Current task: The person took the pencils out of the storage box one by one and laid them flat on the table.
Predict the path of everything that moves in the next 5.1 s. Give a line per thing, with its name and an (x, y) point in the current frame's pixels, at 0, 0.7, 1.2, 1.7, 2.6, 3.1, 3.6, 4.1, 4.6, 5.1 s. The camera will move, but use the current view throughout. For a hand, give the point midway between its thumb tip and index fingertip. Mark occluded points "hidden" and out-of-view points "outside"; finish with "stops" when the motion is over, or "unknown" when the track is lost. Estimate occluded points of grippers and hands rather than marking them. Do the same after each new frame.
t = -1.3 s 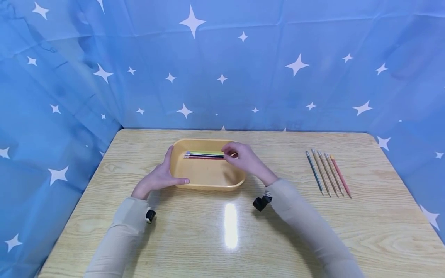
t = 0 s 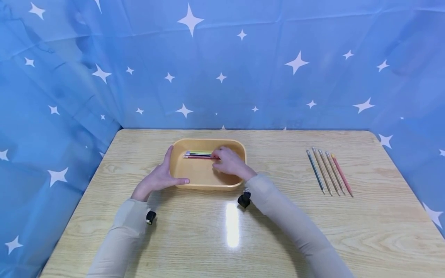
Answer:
dark red pencil: (207, 158) (208, 165) (208, 167) (210, 168) (216, 158) (245, 157) (279, 168) (295, 175) (303, 175) (311, 177)
right hand: (217, 163) (216, 168) (215, 168) (214, 168) (221, 158) (250, 157) (283, 165) (299, 173) (309, 173) (316, 175)

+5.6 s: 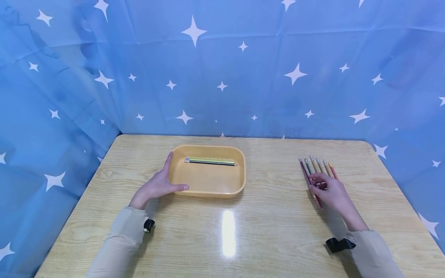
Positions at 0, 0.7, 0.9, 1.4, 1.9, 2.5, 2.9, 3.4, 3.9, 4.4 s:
right hand: (315, 182) (314, 180) (314, 179) (314, 179) (314, 178) (301, 177) (286, 176) (265, 168) (245, 161) (225, 163)

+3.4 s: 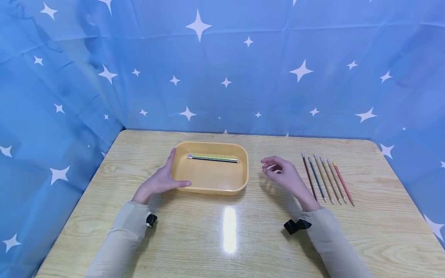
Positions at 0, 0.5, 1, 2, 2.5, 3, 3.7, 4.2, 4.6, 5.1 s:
right hand: (268, 166) (248, 159) (229, 161) (217, 162) (217, 166) (220, 166) (217, 168) (215, 164) (215, 159) (224, 156)

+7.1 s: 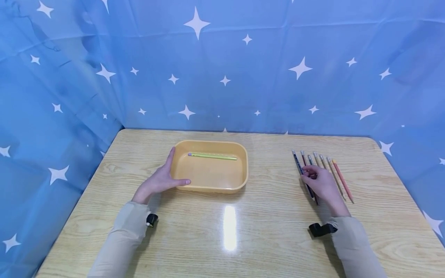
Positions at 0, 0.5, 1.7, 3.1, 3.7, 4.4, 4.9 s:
right hand: (308, 172) (309, 173) (256, 162) (218, 160) (222, 163) (217, 162) (222, 159)

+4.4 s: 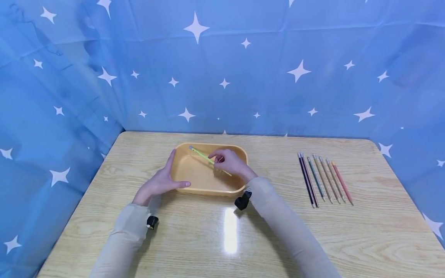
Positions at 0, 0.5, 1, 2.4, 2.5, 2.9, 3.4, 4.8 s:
yellow-green pencil: (211, 161) (215, 159) (240, 159) (299, 177) (300, 178) (300, 179) (303, 180) (304, 180)
right hand: (217, 163) (221, 161) (246, 159) (306, 174) (306, 174) (306, 176) (309, 177) (337, 156)

